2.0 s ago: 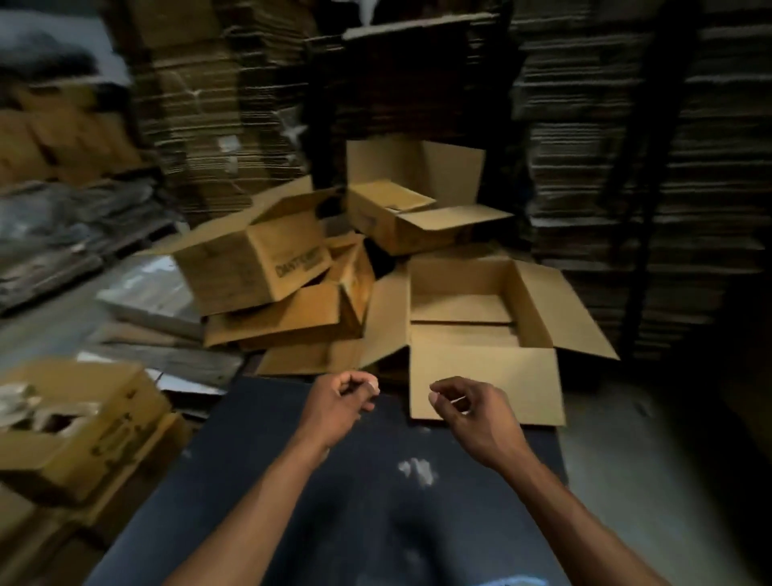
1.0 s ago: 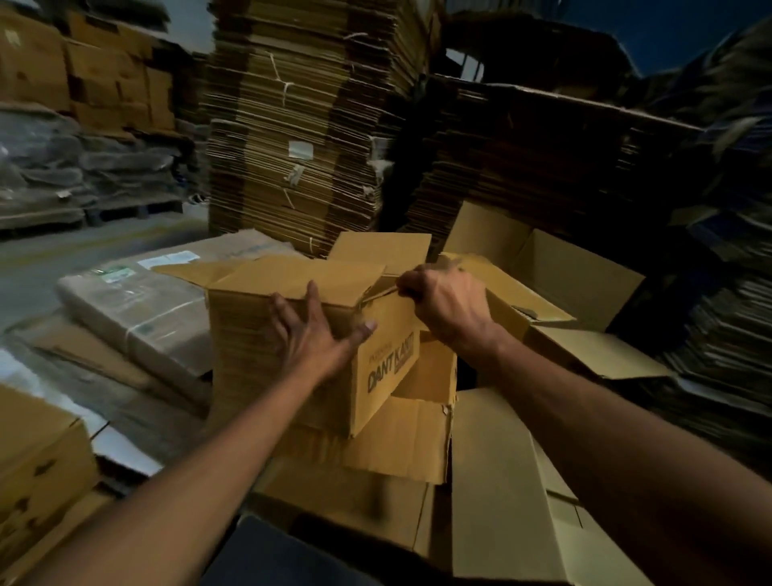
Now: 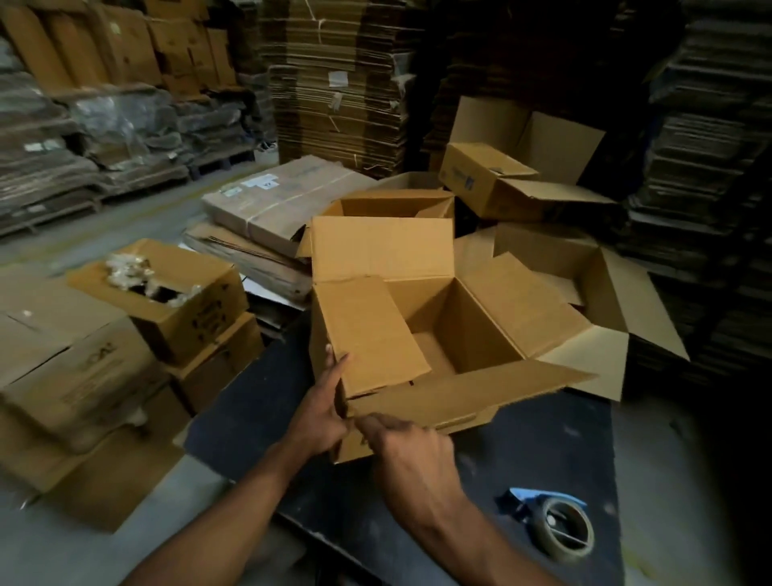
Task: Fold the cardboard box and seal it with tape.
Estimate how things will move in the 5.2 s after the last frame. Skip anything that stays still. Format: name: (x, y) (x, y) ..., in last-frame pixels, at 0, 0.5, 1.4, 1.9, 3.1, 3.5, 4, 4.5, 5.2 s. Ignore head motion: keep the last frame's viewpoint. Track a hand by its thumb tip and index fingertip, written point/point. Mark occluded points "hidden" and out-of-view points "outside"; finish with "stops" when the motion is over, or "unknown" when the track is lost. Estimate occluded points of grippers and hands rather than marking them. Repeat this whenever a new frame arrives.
brown Dant Kanti cardboard box: (416, 344) (433, 367) (403, 356) (402, 359) (382, 332) (386, 329) (378, 328) (391, 375) (394, 368)
left hand: (377, 419)/(351, 350) (338, 382)/(341, 346) (390, 413)/(390, 396) (411, 425)/(392, 403) (418, 293)/(419, 275) (418, 272)/(411, 261) (414, 283)/(426, 277) (417, 387)/(419, 381) (448, 391)/(456, 370)
right hand: (377, 440)/(353, 426) (510, 345)/(510, 337) (430, 425)/(442, 399) (459, 489)/(430, 411) (417, 357)/(442, 326) (415, 353)/(452, 316) (435, 356)/(495, 351) (495, 372)/(508, 381) (516, 392)/(519, 389)

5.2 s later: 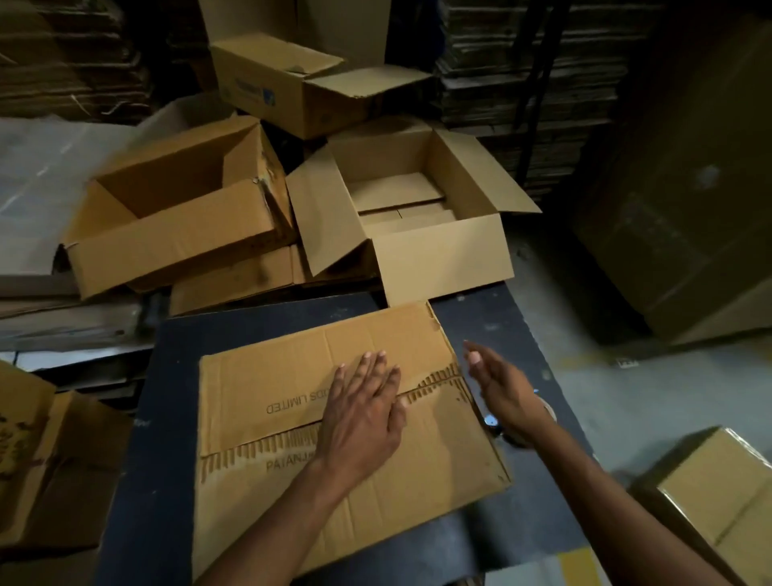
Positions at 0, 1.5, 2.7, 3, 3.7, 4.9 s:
brown Dant Kanti cardboard box: (344, 429) (413, 438) (401, 471) (401, 471) (401, 471) (350, 473)
blue tape dispenser with tape roll: (507, 425) (416, 344) (350, 385) (346, 390) (379, 399) (348, 403)
left hand: (408, 398)/(397, 360) (336, 420)/(315, 380) (267, 390)/(297, 400) (290, 388)/(301, 396) (242, 450)/(251, 455) (289, 459)/(293, 455)
right hand: (471, 354)/(464, 341) (431, 356)/(413, 316) (358, 401)/(346, 354) (355, 410)/(340, 359) (397, 409)/(352, 352) (301, 486)/(257, 422)

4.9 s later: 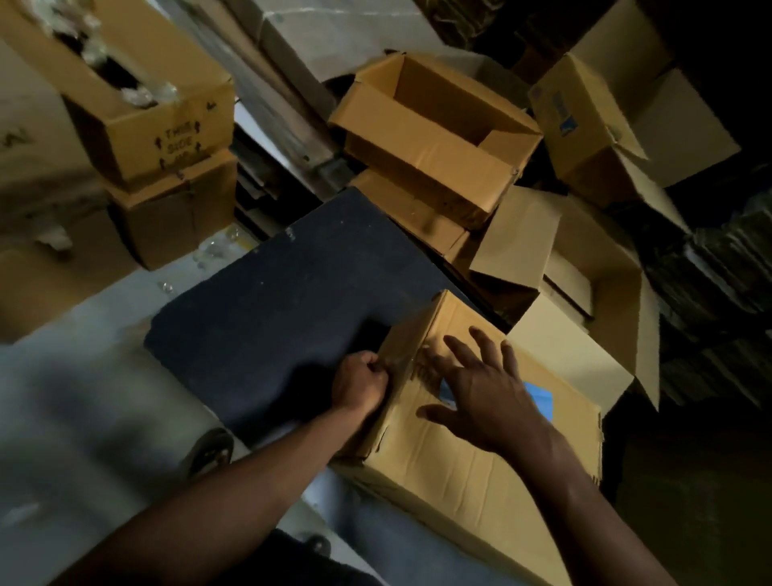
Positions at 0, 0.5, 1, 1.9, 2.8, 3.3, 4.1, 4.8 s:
brown Dant Kanti cardboard box: (476, 441) (476, 437) (501, 449) (567, 486) (530, 471) (524, 463) (531, 471) (557, 487)
blue tape dispenser with tape roll: (519, 401) (519, 401) (496, 403) (567, 455) (563, 475) (561, 476) (607, 531) (630, 561)
left hand: (380, 370)/(387, 371) (418, 356)/(400, 329) (455, 438)/(449, 358) (520, 505)/(502, 410) (441, 418)/(444, 345) (478, 477)/(491, 397) (495, 488)/(495, 403) (554, 585)/(541, 463)
right hand: (418, 406)/(425, 335) (418, 397)/(437, 318) (490, 424)/(473, 374) (551, 452)/(531, 411) (542, 479)/(525, 427) (534, 470)/(520, 426) (584, 525)/(554, 466) (605, 562)/(576, 497)

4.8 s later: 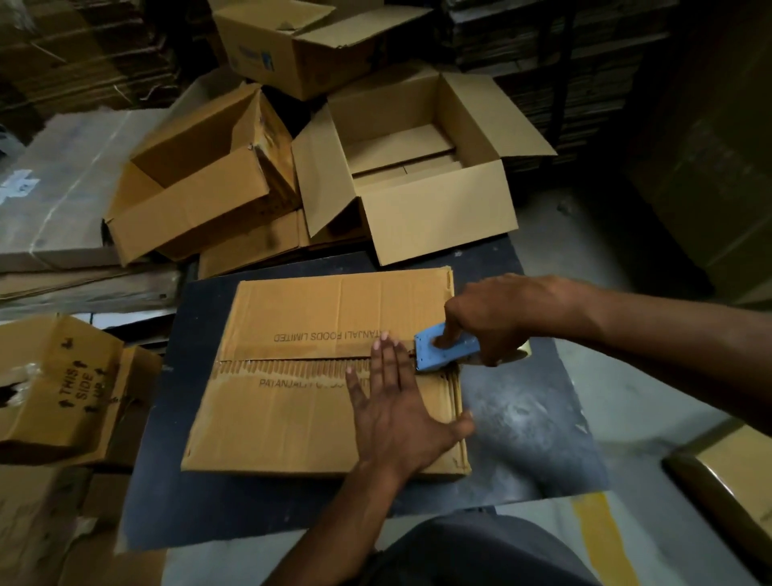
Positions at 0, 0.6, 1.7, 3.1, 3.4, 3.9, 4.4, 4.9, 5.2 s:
brown Dant Kanti cardboard box: (335, 372) (342, 370) (366, 374) (362, 377) (362, 379) (359, 325) stops
blue tape dispenser with tape roll: (464, 348) (550, 358) (550, 384) (558, 370) (558, 370) (546, 373) (535, 376) (542, 396) (528, 407)
left hand: (471, 411)/(396, 338) (475, 410)/(407, 330) (493, 419)/(467, 363) (478, 343)/(447, 286) (464, 364)/(429, 316) (410, 390)/(384, 326) (417, 388)/(377, 329) (423, 390)/(417, 393) (431, 395)/(476, 431)
right hand: (483, 356)/(436, 332) (560, 360)/(510, 342) (541, 375)/(516, 366) (477, 320)/(471, 312) (486, 295)/(484, 285) (443, 321)/(458, 313) (540, 375)/(532, 353) (547, 393)/(536, 368) (548, 417)/(510, 373)

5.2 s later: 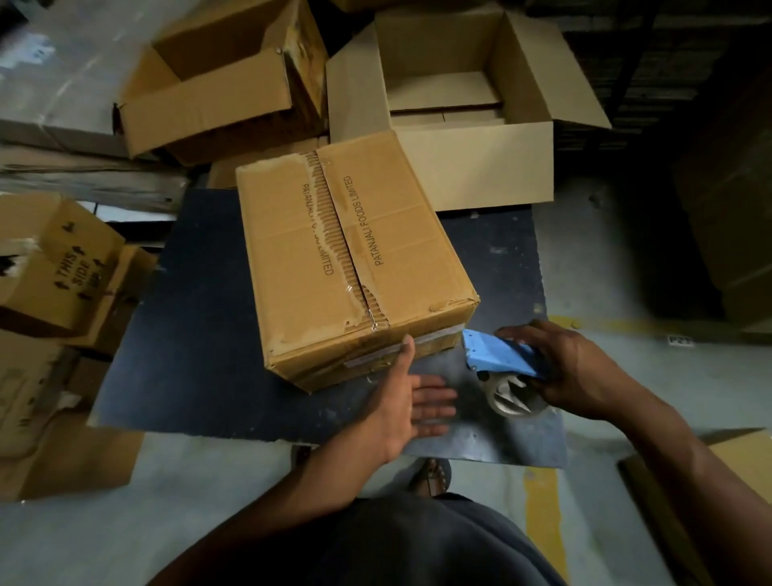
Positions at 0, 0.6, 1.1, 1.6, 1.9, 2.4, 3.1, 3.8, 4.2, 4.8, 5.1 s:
brown Dant Kanti cardboard box: (352, 260) (352, 260) (352, 260) (352, 260) (351, 261) (348, 263) (352, 255) (352, 264) (315, 263) (315, 256) (319, 254)
blue tape dispenser with tape roll: (507, 372) (342, 354) (357, 332) (344, 334) (341, 335) (340, 336) (352, 334) (472, 300) (406, 323) (490, 321) (515, 338)
left hand: (413, 340)/(450, 385) (309, 362)/(317, 353) (223, 362)/(229, 381) (237, 361)/(246, 381) (264, 356)/(271, 381) (273, 365)/(282, 408) (312, 353)/(303, 330) (312, 356)/(303, 328) (294, 348)/(279, 303) (360, 335)/(361, 303) (365, 334)/(362, 304)
right hand: (524, 387)/(497, 337) (368, 370)/(321, 314) (382, 338)/(333, 322) (365, 333)/(321, 323) (360, 334)/(317, 327) (366, 338)/(322, 332) (370, 328)/(331, 322) (489, 302)/(445, 296) (419, 339)/(380, 314) (487, 334)/(457, 304) (518, 346)/(478, 321)

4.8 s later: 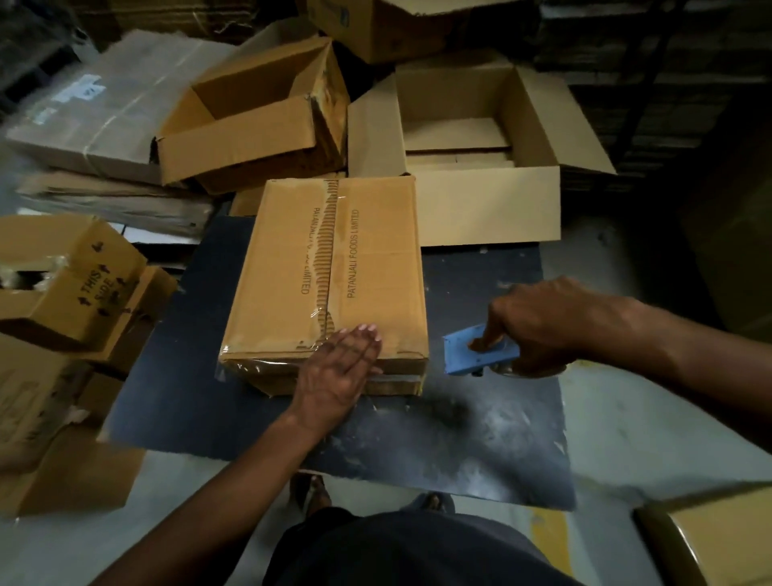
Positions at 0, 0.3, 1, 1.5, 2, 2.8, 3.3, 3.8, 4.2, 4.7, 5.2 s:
brown Dant Kanti cardboard box: (328, 284) (337, 282) (381, 285) (406, 301) (419, 308) (383, 305) (318, 296) (315, 290) (319, 293) (322, 297) (320, 291)
blue tape dispenser with tape roll: (495, 353) (518, 370) (467, 376) (520, 374) (504, 410) (519, 385) (499, 386) stops
left hand: (368, 362)/(370, 330) (373, 361)/(372, 332) (423, 398)/(432, 348) (436, 405)/(432, 365) (461, 396)/(447, 360) (443, 343)/(442, 330) (436, 334)/(430, 336) (435, 331)/(430, 335) (435, 331)/(428, 337) (437, 322)/(426, 332) (427, 309)/(445, 307)
right hand: (491, 366)/(463, 336) (521, 378)/(483, 352) (478, 375)/(467, 346) (474, 394)/(474, 373) (508, 402)/(487, 392) (479, 374)/(474, 350) (378, 398)/(432, 363) (367, 401)/(396, 380) (416, 357)/(430, 347) (415, 361)/(458, 336) (372, 365)/(443, 333)

